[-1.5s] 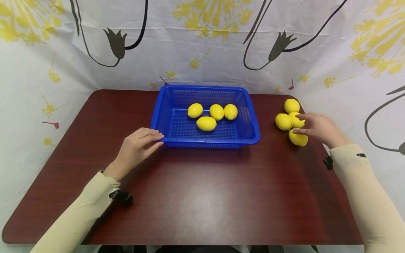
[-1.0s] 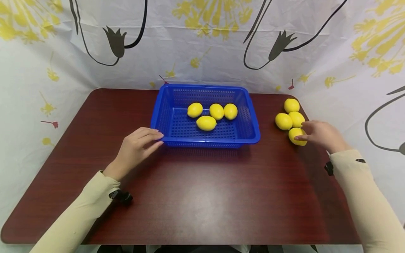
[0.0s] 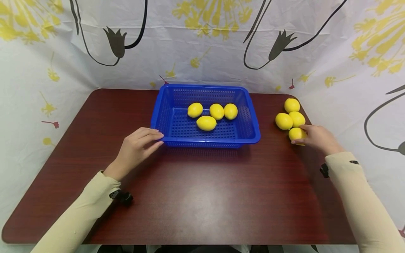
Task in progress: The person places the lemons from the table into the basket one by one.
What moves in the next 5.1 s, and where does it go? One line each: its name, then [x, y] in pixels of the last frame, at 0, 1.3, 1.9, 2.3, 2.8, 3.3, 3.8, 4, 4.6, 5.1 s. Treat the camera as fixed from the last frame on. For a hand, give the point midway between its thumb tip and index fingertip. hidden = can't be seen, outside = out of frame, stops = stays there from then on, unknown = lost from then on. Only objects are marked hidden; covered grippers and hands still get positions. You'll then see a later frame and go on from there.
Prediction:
yellow lemon: [297, 136] [299, 130] [298, 119] [291, 114] [279, 109] [265, 103] [252, 98] [247, 96] [231, 93] [216, 93]
right hand: [298, 135] [301, 129] [299, 119] [292, 114] [280, 108] [265, 104] [253, 98] [247, 96] [231, 93] [216, 93]

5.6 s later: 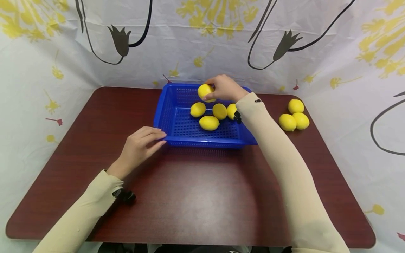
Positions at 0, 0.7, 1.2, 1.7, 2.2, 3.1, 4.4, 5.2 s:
yellow lemon: [206, 93] [197, 93] [189, 94] [185, 97] [182, 101] [179, 107] stops
right hand: [206, 92] [197, 93] [190, 94] [186, 98] [184, 102] [181, 108] [181, 104] [187, 95]

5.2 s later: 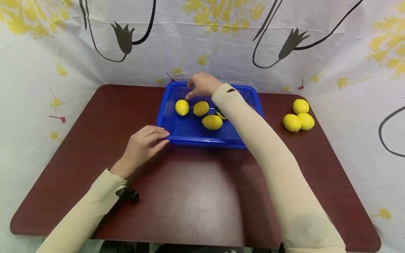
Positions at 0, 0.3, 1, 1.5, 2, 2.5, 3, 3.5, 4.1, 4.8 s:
right hand: [191, 94] [195, 92] [212, 100] [227, 102] [252, 98] [278, 93] [294, 92] [294, 107] [292, 117] [285, 123]

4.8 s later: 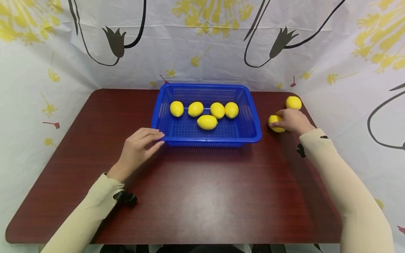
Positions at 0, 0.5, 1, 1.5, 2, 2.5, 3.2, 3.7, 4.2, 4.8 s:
yellow lemon: [277, 124] [274, 125] [274, 126] [274, 126] [274, 126] [274, 124] [275, 115] [273, 106] [268, 99] [258, 98]
right hand: [277, 121] [274, 125] [275, 125] [275, 125] [275, 125] [276, 123] [275, 115] [273, 108] [267, 102] [257, 99]

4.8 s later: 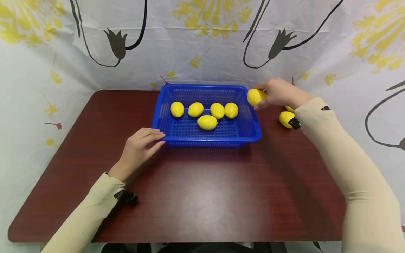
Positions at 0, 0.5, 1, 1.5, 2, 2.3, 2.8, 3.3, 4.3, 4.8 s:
yellow lemon: [256, 98] [252, 97] [245, 94] [234, 92] [223, 90] [217, 89] [205, 89] [193, 91] [186, 99] [187, 104]
right hand: [256, 99] [252, 98] [245, 97] [234, 93] [224, 91] [218, 89] [205, 90] [194, 92] [187, 101] [188, 106]

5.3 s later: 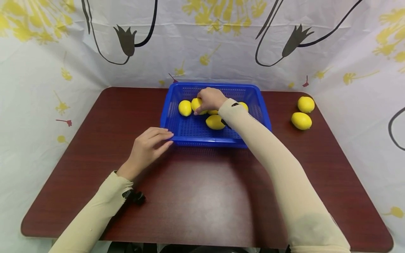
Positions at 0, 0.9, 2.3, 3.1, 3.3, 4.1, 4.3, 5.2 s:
right hand: [200, 107] [202, 115] [211, 101] [230, 89] [232, 89] [272, 91] [280, 91] [304, 104]

